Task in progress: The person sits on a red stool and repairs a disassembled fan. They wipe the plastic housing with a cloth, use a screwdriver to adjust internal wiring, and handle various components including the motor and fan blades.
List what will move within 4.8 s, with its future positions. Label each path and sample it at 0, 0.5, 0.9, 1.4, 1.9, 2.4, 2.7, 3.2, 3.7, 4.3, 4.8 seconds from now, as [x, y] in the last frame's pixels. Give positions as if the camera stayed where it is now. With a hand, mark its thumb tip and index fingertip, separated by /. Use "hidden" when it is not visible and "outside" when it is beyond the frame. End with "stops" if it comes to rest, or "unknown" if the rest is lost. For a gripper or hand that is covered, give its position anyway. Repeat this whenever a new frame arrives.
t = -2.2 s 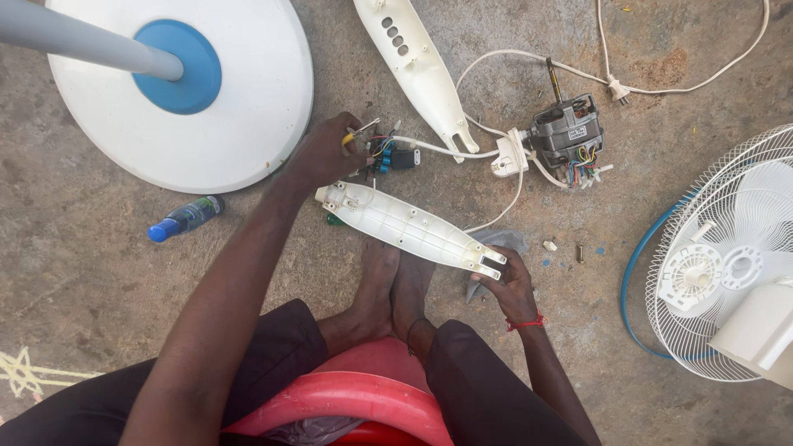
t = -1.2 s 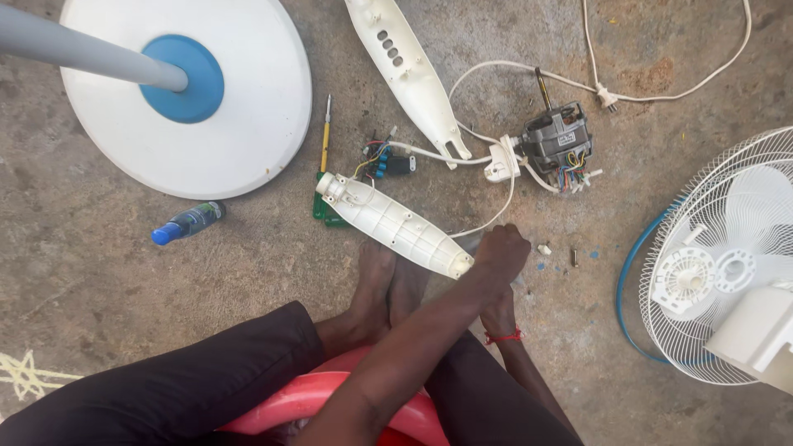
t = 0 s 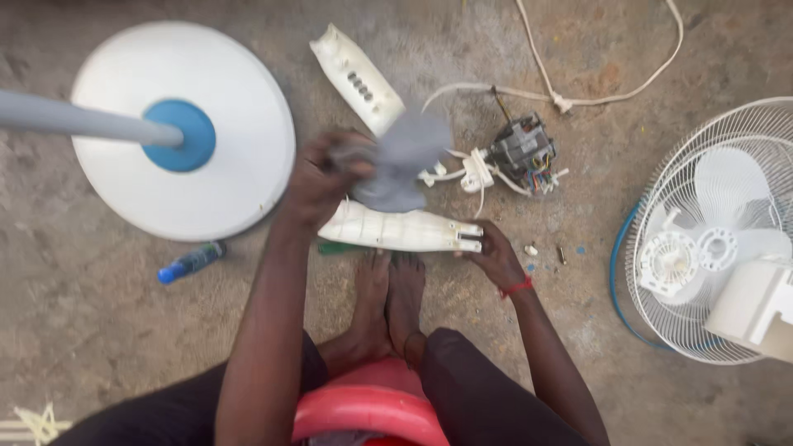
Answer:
white ribbed plastic housing half: [396, 230] [373, 220] [382, 224] [381, 225] [381, 226] [377, 225] [380, 221] [380, 221] [381, 221] [373, 223] [379, 215]
grey cloth: [399, 161] [437, 202] [450, 206] [460, 206] [464, 207] [458, 201] [458, 203] [445, 191] [456, 206] [430, 220] [426, 204]
left hand: [370, 174]/[371, 159] [421, 210]/[424, 190] [438, 241]/[445, 227] [475, 245]/[468, 228] [465, 243]/[480, 222] [446, 230]/[460, 215] [448, 231]/[459, 214] [457, 231]/[459, 218] [467, 235]/[467, 222] [402, 230]/[412, 228] [443, 229]/[450, 217]
right hand: [458, 252]/[465, 222] [453, 242]/[461, 206] [461, 246]/[465, 215] [454, 248]/[462, 217] [456, 245]/[461, 221] [453, 246]/[458, 216] stops

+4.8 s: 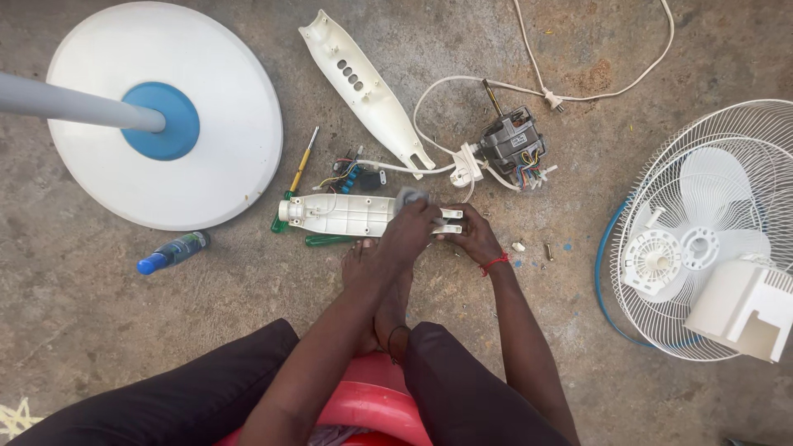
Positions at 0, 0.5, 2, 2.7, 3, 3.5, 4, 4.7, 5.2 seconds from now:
white ribbed plastic housing half: [369, 216] [368, 221] [359, 216] [363, 220] [365, 216] [372, 216] [368, 210] [358, 223] [351, 229]
grey cloth: [415, 203] [412, 204] [413, 231] [385, 200] [386, 203] [389, 214] [389, 214] [389, 214] [378, 219]
left hand: [432, 227]/[438, 214] [435, 237]/[440, 233] [421, 203]/[416, 156] [439, 221]/[452, 217] [440, 220]/[442, 217] [447, 239]/[445, 231] [447, 228]/[444, 214] [429, 251]/[435, 238] [428, 254]/[428, 252]
right hand: [441, 240]/[445, 212] [444, 239]/[443, 213] [448, 222]/[446, 217] [458, 212]/[454, 241] [465, 226]/[458, 245] [457, 238]/[463, 226] [450, 237]/[465, 197] [442, 245]/[454, 217] [434, 257]/[447, 231]

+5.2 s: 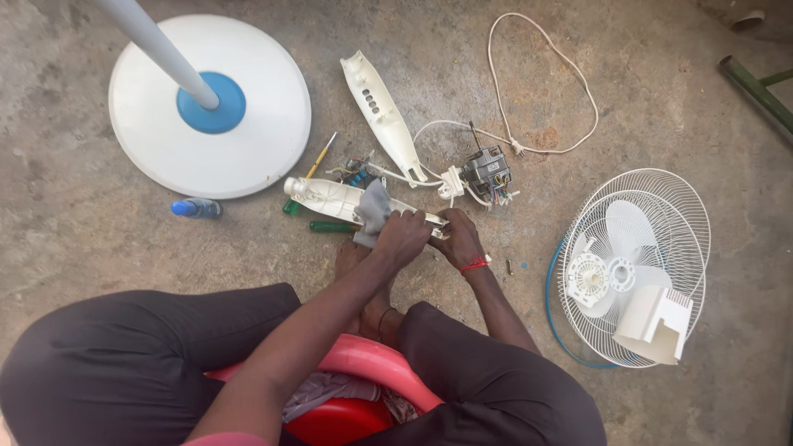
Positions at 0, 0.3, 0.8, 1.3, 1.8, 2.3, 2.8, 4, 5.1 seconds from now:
white ribbed plastic housing half: [354, 204] [357, 189] [356, 187] [363, 189] [372, 190] [369, 184] [368, 189] [360, 189] [367, 190]
grey cloth: [373, 211] [374, 199] [364, 199] [369, 209] [378, 236] [393, 225] [388, 222] hidden [363, 194]
left hand: [420, 236]/[420, 235] [416, 228]/[413, 225] [407, 225]/[407, 223] [417, 247]/[420, 236] [435, 261]/[422, 216] [390, 207]/[397, 187] [413, 229]/[416, 214] [383, 194]/[384, 193] [404, 223]/[394, 209]
right hand: [424, 240]/[438, 218] [419, 239]/[435, 221] [412, 245]/[431, 232] [417, 247]/[432, 233] [425, 244]/[432, 233] [419, 244]/[436, 232] [427, 240]/[438, 220] [424, 239]/[448, 208] [422, 237]/[438, 220]

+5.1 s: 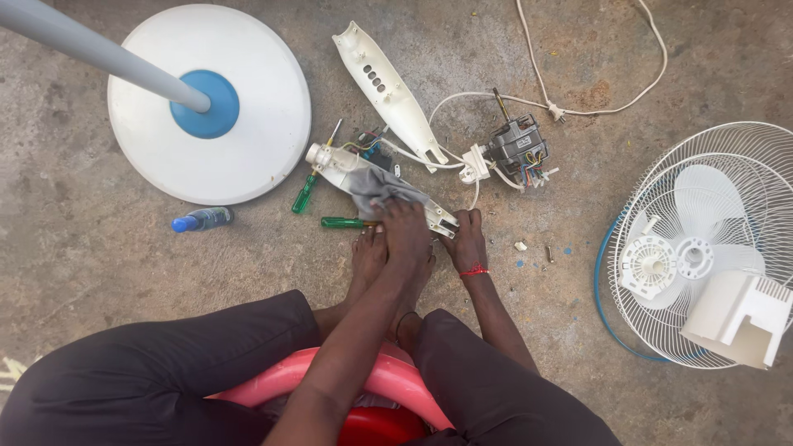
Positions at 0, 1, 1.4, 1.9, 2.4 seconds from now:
grey cloth: [378, 191] [400, 182] [418, 200] [416, 195] [405, 187]
left hand: [419, 221]/[407, 207] [408, 223]/[393, 194] [420, 237]/[430, 219] [420, 226]/[429, 211] [410, 226]/[419, 203]

